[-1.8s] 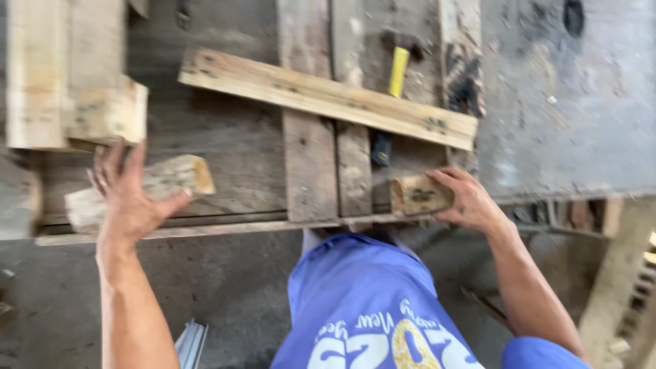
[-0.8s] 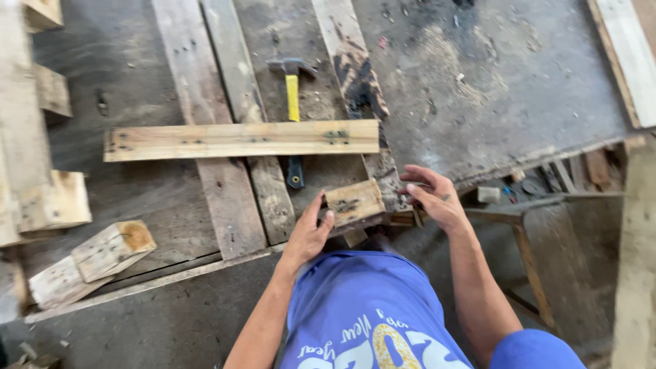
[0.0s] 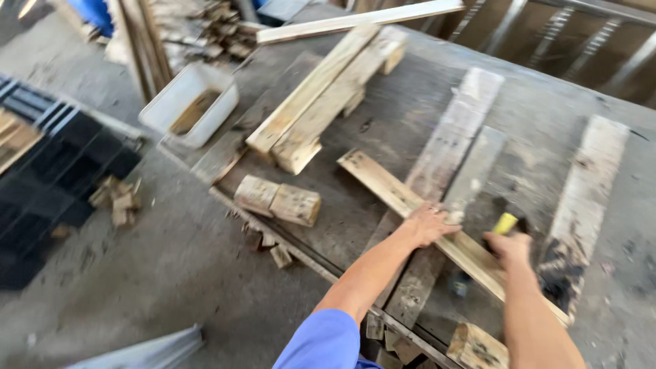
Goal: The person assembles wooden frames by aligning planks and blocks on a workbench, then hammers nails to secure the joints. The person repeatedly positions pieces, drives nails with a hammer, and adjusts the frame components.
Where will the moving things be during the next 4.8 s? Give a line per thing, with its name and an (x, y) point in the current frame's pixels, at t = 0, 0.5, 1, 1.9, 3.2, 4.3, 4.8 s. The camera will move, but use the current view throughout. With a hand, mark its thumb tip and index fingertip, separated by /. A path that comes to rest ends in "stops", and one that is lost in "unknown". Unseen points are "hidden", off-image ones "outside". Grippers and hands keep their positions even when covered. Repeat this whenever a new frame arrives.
light wooden plank with nail holes: (447, 234) (445, 252) stops
claw hammer with yellow and black handle: (494, 241) (607, 275) (581, 286) (542, 323) (541, 334) (537, 329) (551, 322)
pale wooden block: (295, 205) (311, 219) (336, 252) stops
pale wooden block with orange end: (256, 195) (256, 195) (256, 195) (272, 200) (297, 225) (248, 191) (248, 191)
left hand: (429, 243)/(473, 224) (312, 244)/(327, 199) (288, 237)/(293, 182) (293, 240)/(314, 191) (278, 221)/(317, 211) (322, 277)/(318, 214) (296, 267)/(285, 246)
right hand: (473, 221)/(502, 226) (614, 238)/(618, 247) (549, 253)/(559, 257) (489, 290)/(516, 280) (492, 292)/(519, 286) (490, 289)/(514, 281) (516, 298)/(534, 285)

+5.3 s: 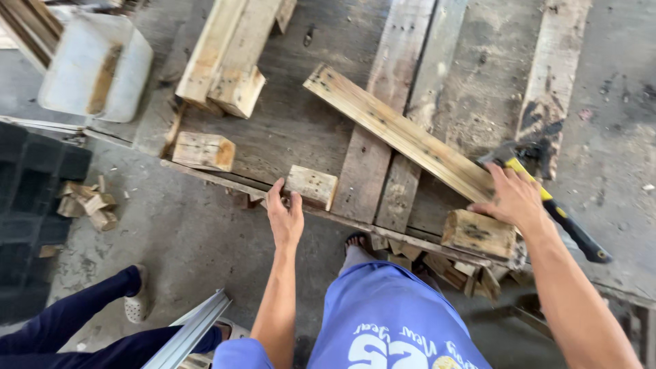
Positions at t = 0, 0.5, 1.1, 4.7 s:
light wooden plank with nail holes: (415, 141) (383, 157) (345, 194) (363, 205)
claw hammer with yellow and black handle: (543, 197) (543, 197) (543, 197) (534, 345)
left hand: (297, 189)/(282, 175) (277, 185)/(264, 171) (218, 173)/(223, 167) (363, 93)/(365, 71)
right hand: (459, 207)/(481, 154) (468, 227)/(477, 171) (409, 243)/(419, 186) (498, 324)/(518, 336)

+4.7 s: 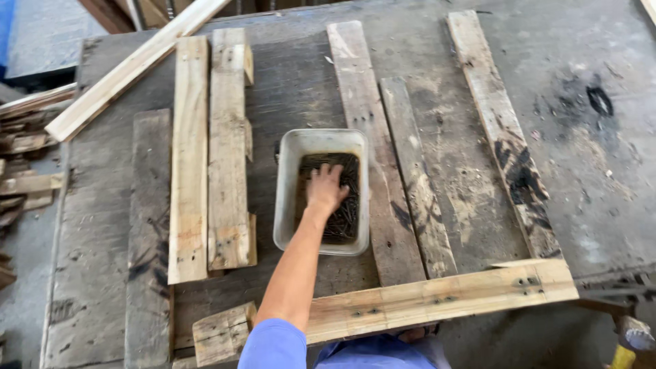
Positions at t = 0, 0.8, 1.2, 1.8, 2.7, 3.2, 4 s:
light wooden plank with nail holes: (425, 302) (425, 302) (426, 299) (434, 301) (442, 303) (437, 301) (432, 304)
claw hammer with yellow and black handle: (625, 354) (637, 356) (584, 298) (575, 303) (600, 304) (630, 310) (604, 337)
handful of nails: hidden (368, 234) (493, 261) (489, 260) (491, 264) (495, 259) (500, 272)
left hand: (347, 183)/(339, 162) (385, 229)/(380, 220) (497, 261)/(490, 257) (494, 262)/(485, 259) (499, 264)/(487, 262) (500, 259)/(493, 257) (505, 274)/(502, 270)
right hand: (572, 342)/(591, 342) (604, 347)/(607, 324) (535, 301)/(549, 275) (524, 297)/(543, 279) (564, 294)/(563, 285) (594, 305)/(586, 286) (591, 349)/(579, 315)

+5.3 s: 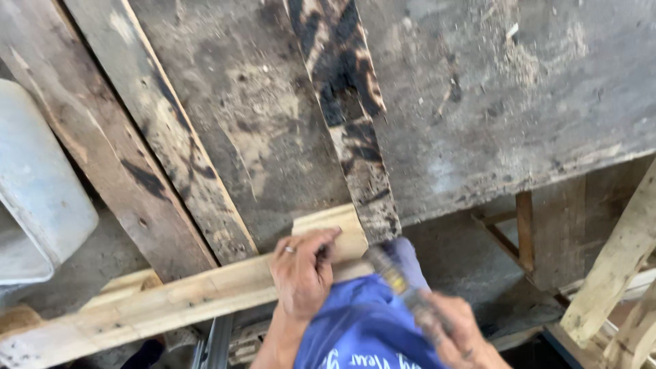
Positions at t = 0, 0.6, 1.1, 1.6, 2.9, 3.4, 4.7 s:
light wooden plank with nail holes: (179, 302) (190, 293) (187, 243) (179, 262) (179, 238) (185, 256) (195, 285)
claw hammer with yellow and black handle: (418, 305) (460, 157) stops
wooden block with dark nail stains: (323, 220) (340, 224) (356, 226) (325, 226) (300, 208) (321, 221) (357, 224)
handful of nails: (326, 246) (233, 239) (215, 231) (192, 220) (180, 200) (206, 215) hidden
left hand: (331, 240)/(329, 237) (269, 241)/(241, 231) (243, 229)/(196, 219) (258, 242)/(189, 232) (250, 220)/(178, 211) (266, 234)/(203, 224) (305, 245)/(282, 227)
right hand: (424, 317)/(421, 307) (361, 253)/(352, 188) (396, 235)/(358, 158) (349, 260)/(366, 196) (323, 196)/(301, 155) (334, 225)/(324, 172) (362, 242)/(357, 172)

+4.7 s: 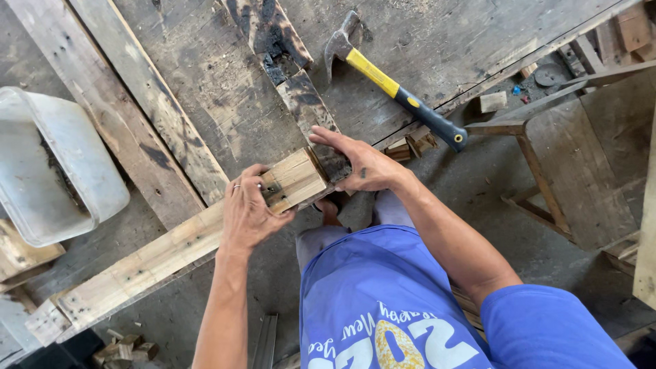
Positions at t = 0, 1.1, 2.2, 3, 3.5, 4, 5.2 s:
handful of nails: hidden (251, 201) (253, 201) (269, 190) hidden hidden (254, 172)
left hand: (293, 209)/(261, 183) (289, 217)/(253, 194) (289, 215)/(254, 194) (299, 203)/(265, 184) (306, 198)/(274, 178) (304, 201)/(271, 181) (259, 170)/(264, 168)
right hand: (337, 192)/(313, 126) (328, 194)/(302, 151) (330, 194)/(302, 151) (336, 190)/(308, 141) (334, 191)/(306, 161) (323, 203)/(327, 156) (325, 183)/(312, 168)

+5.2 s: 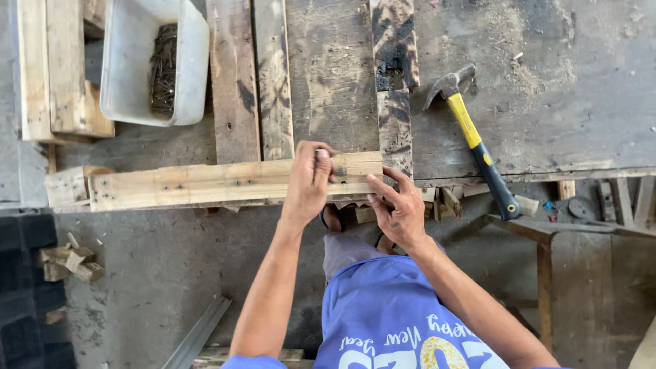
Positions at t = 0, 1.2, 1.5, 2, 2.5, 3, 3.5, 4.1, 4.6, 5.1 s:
light wooden plank with nail holes: (238, 181) (233, 182) (229, 184) (219, 183) (216, 184) (220, 183) stops
claw hammer with yellow and black handle: (475, 144) (475, 144) (473, 144) (487, 198) (445, 202) (446, 220) (487, 209) (649, 208) (467, 195) (474, 197)
handful of nails: (322, 155) (355, 168) (358, 164) (375, 157) (371, 161) (356, 170) (348, 156) hidden hidden hidden
left hand: (328, 155)/(330, 156) (363, 165)/(360, 163) (368, 162)/(364, 161) (380, 158)/(375, 154) (382, 158)/(377, 155) (362, 168)/(361, 139) (347, 155)/(346, 149) (352, 155)/(352, 145) (352, 145)/(350, 141) (354, 150)/(354, 145)
right hand: (371, 196)/(370, 177) (392, 202)/(392, 173) (459, 167)/(480, 135) (472, 205)/(476, 184) (447, 214)/(454, 199) (444, 230)/(450, 216) (486, 217)/(483, 210) (525, 203)/(523, 186) (465, 202)/(467, 186) (463, 204)/(469, 196)

